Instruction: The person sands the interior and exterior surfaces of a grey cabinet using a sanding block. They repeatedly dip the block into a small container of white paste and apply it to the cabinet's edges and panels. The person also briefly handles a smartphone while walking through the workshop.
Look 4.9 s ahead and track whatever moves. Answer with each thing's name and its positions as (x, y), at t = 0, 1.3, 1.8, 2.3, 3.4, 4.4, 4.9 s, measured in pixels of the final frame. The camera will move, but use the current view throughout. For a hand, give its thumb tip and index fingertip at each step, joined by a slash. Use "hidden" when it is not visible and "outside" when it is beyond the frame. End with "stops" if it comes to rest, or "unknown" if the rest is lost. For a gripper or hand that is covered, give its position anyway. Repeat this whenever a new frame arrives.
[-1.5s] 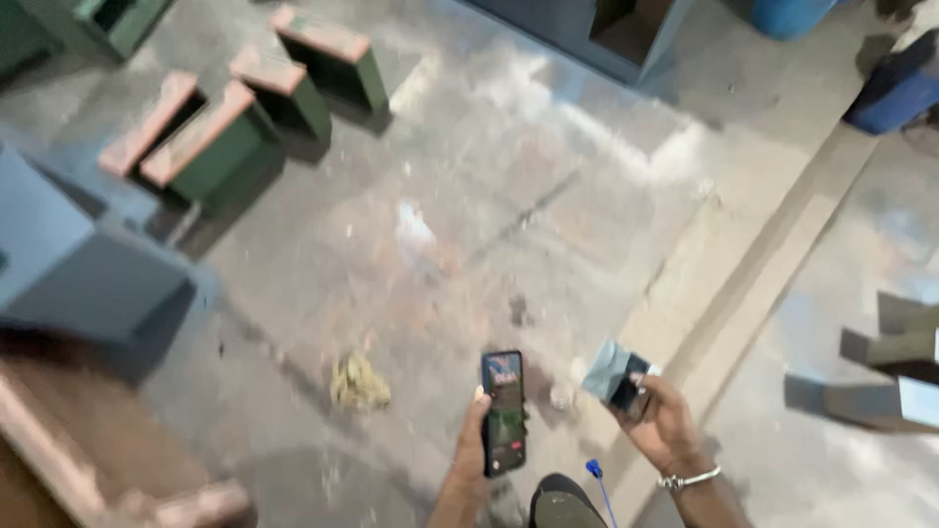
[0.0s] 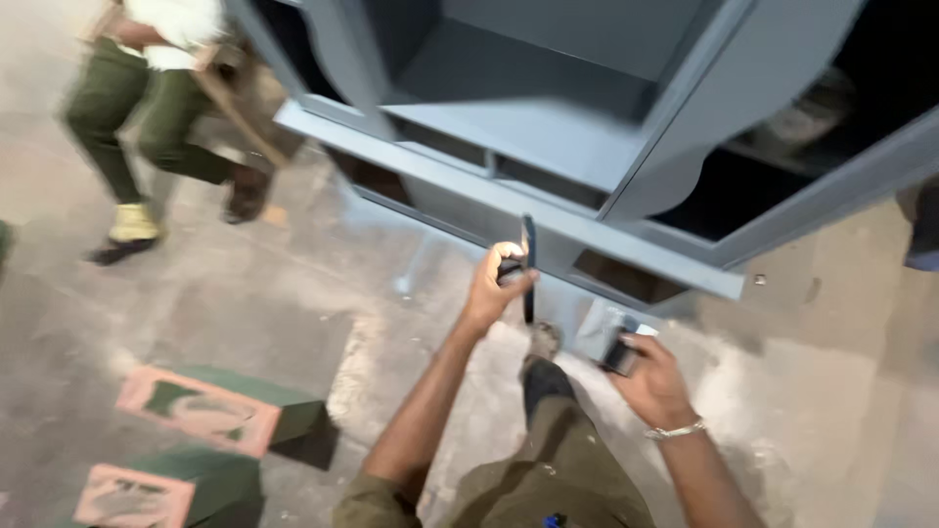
black smartphone: (528, 270) (658, 69) hidden hidden hidden hidden hidden
flat putty scraper (sanding block): (610, 339) (597, 160) (480, 68) outside outside outside outside
left hand: (536, 277)/(521, 257) (617, 111)/(614, 108) (417, 76)/(428, 88) (359, 7)/(380, 14) (346, 43)/(374, 65) (349, 73)/(368, 82) (337, 92)/(353, 105)
right hand: (629, 337)/(616, 329) (611, 162)/(606, 154) (482, 68)/(476, 59) outside outside outside outside

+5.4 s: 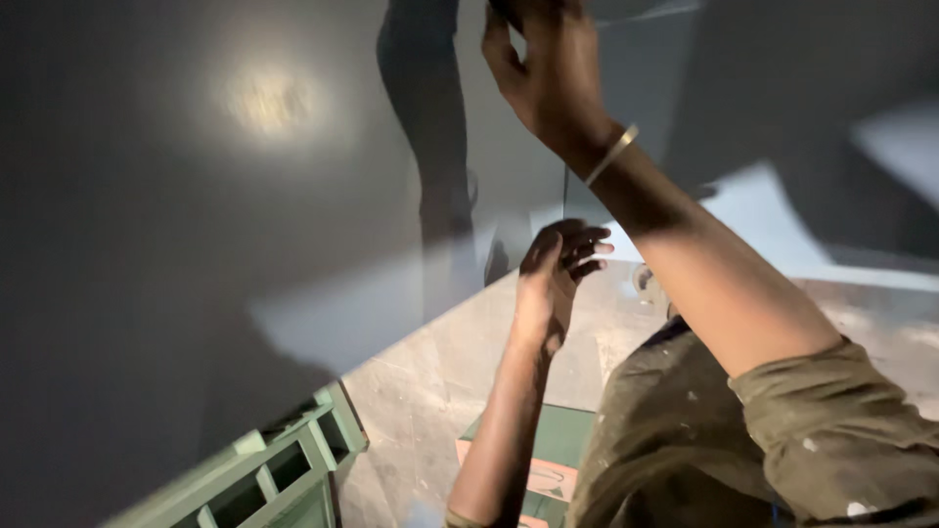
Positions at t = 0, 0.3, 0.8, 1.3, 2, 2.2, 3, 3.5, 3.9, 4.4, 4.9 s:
flat putty scraper (sanding block): (506, 9) outside outside outside outside (470, 36) (401, 270) (265, 306) (291, 172) (391, 260) (269, 29)
left hand: (553, 237)/(579, 224) (537, 249)/(561, 230) (563, 230)/(587, 218) (563, 224)/(584, 212) (556, 244)/(578, 231) (546, 255)/(567, 242) (521, 301)/(539, 291) (501, 307)/(516, 288) (499, 318)/(515, 306) (506, 300)/(525, 272) (503, 283)/(537, 265)
right hand: (494, 16)/(485, 2) (472, 51)/(454, 25) (498, 25)/outside outside (508, 19)/outside (491, 63)/(465, 47) (412, 260)/(415, 237) (302, 328)/(252, 321) (328, 216)/(293, 177) (408, 273)/(366, 242) (357, 71)/(250, 18)

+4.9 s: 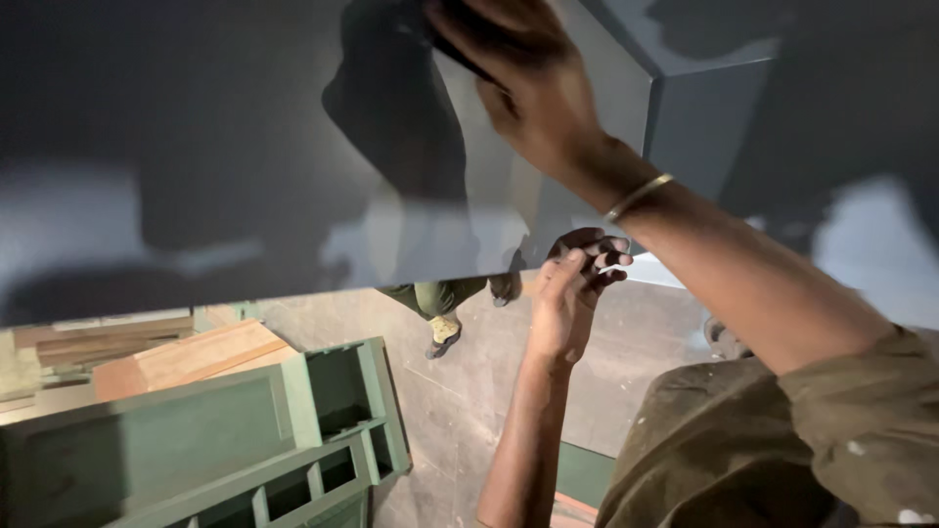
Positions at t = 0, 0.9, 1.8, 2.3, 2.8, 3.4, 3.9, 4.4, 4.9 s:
flat putty scraper (sanding block): (455, 41) (436, 197) outside outside (436, 182) (484, 159) (487, 95) (717, 291) outside
left hand: (576, 252)/(606, 243) (582, 244)/(597, 230) (608, 236)/(622, 220) (609, 235)/(624, 217) (589, 282)/(603, 271) (597, 274)/(609, 263) (606, 295)/(618, 288) (678, 329)/(693, 322) outside
right hand: (498, 73)/(450, 32) (448, 205)/(442, 208) outside outside (431, 217)/(441, 203) (503, 193)/(463, 171) (492, 125)/(477, 101) (730, 289)/(719, 273) outside

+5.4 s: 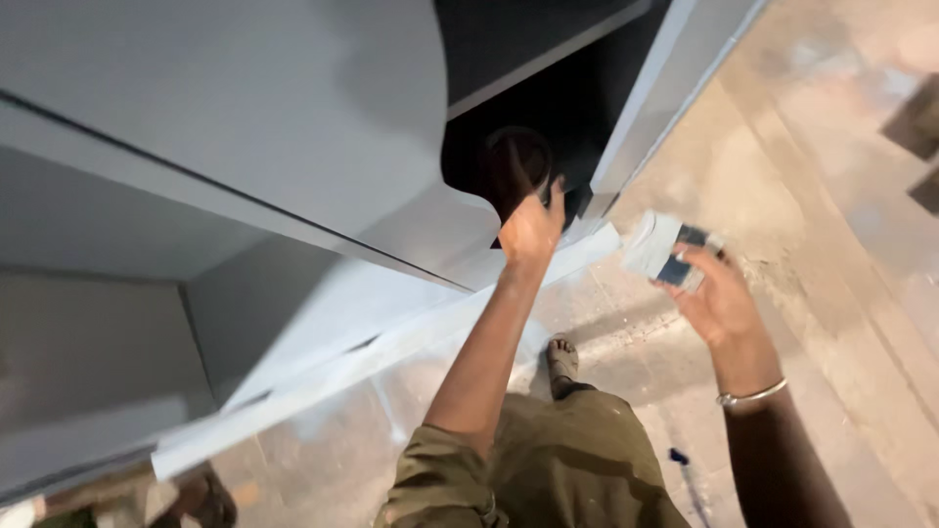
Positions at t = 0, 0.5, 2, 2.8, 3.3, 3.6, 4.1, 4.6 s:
flat putty scraper (sanding block): (669, 251) (691, 250) (393, 286) (349, 278) (369, 267) (377, 262) (404, 266) (347, 270)
small tin of paste: (515, 166) (574, 201) (356, 286) stops
round metal tin lid: (518, 155) (587, 194) (315, 290) (334, 324) (336, 320) (341, 322) (339, 319) (349, 319)
left hand: (565, 177)/(516, 142) (608, 239)/(550, 170) (292, 289)/(316, 267) (367, 330)/(328, 296) (367, 324)/(327, 295) (366, 322)/(334, 295) (364, 323)/(335, 297) (329, 323)/(349, 305)
right hand: (683, 245)/(674, 227) (704, 250)/(696, 235) (392, 272)/(397, 276) (372, 291)/(348, 286) (377, 280)/(356, 263) (379, 263)/(377, 261) (404, 263)/(406, 260) (352, 274)/(356, 266)

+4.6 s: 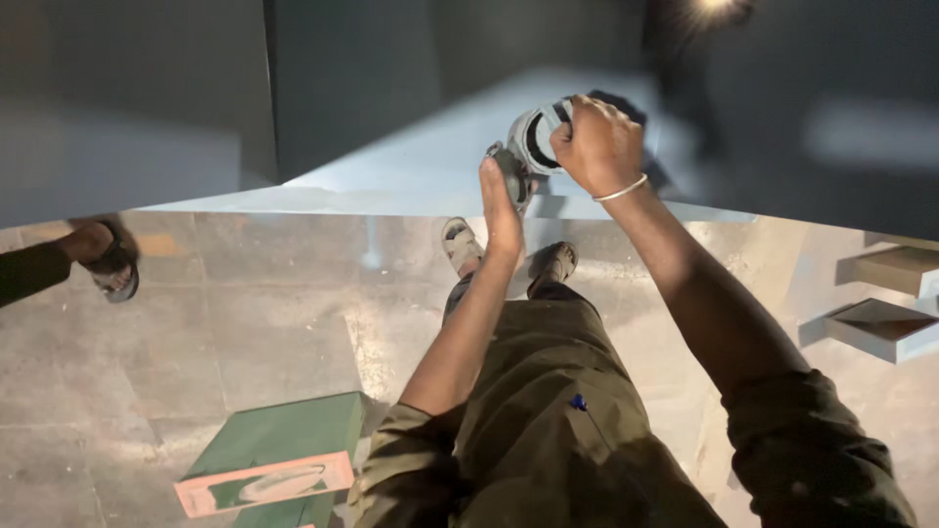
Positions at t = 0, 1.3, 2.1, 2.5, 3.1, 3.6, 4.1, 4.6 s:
flat putty scraper (sanding block): (559, 117) (613, 159) (636, 132) (463, 130) (325, 160) (184, 138) (221, 122) (209, 38)
round metal tin lid: (511, 176) (503, 160) (556, 132) (549, 137) (537, 145) stops
left hand: (485, 168)/(499, 151) (512, 151)/(495, 132) (577, 155)/(543, 86) (416, 162)/(401, 143) (287, 224)/(318, 234) (267, 214)/(310, 196) (262, 220)/(306, 197) (260, 197)/(308, 177)
right hand: (566, 129)/(575, 120) (626, 160)/(620, 149) (645, 149)/(631, 124) (496, 148)/(480, 114) (339, 173)/(328, 156) (226, 202)/(202, 166) (223, 141)/(210, 111) (252, 82)/(210, 26)

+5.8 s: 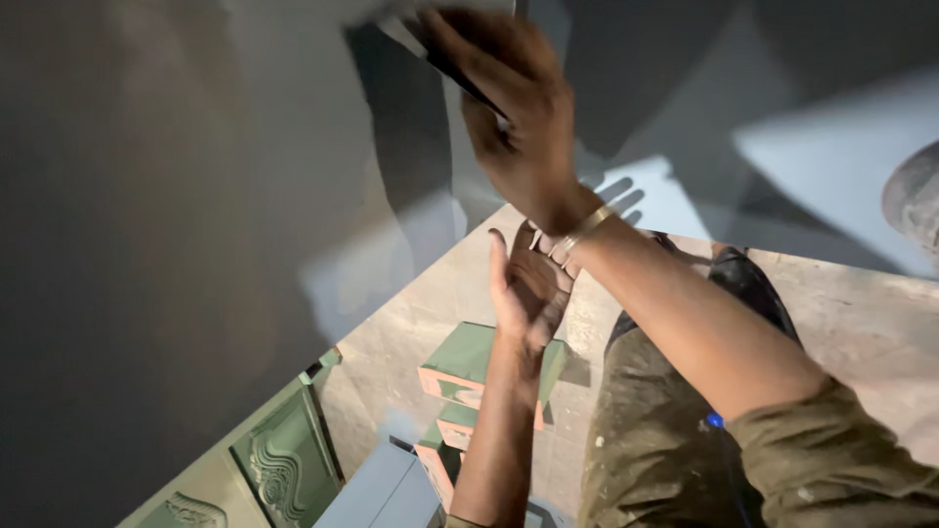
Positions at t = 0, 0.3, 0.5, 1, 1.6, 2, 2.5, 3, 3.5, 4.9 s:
flat putty scraper (sanding block): (433, 53) (378, 153) (402, 5) (396, 254) (354, 61) outside outside outside outside outside
left hand: (490, 228)/(546, 203) (490, 227)/(551, 205) (491, 224)/(546, 200) (500, 219)/(552, 195) (501, 186)/(569, 163) (522, 182)/(585, 162) (514, 183)/(590, 162) (527, 198)/(593, 168) (523, 192)/(596, 172) (511, 212)/(573, 192)
right hand: (486, 78)/(445, 27) (386, 186)/(342, 153) (442, 57)/(412, 25) (410, 266)/(371, 243) (423, 113)/(347, 49) outside outside (448, 32)/outside outside (445, 50)/outside

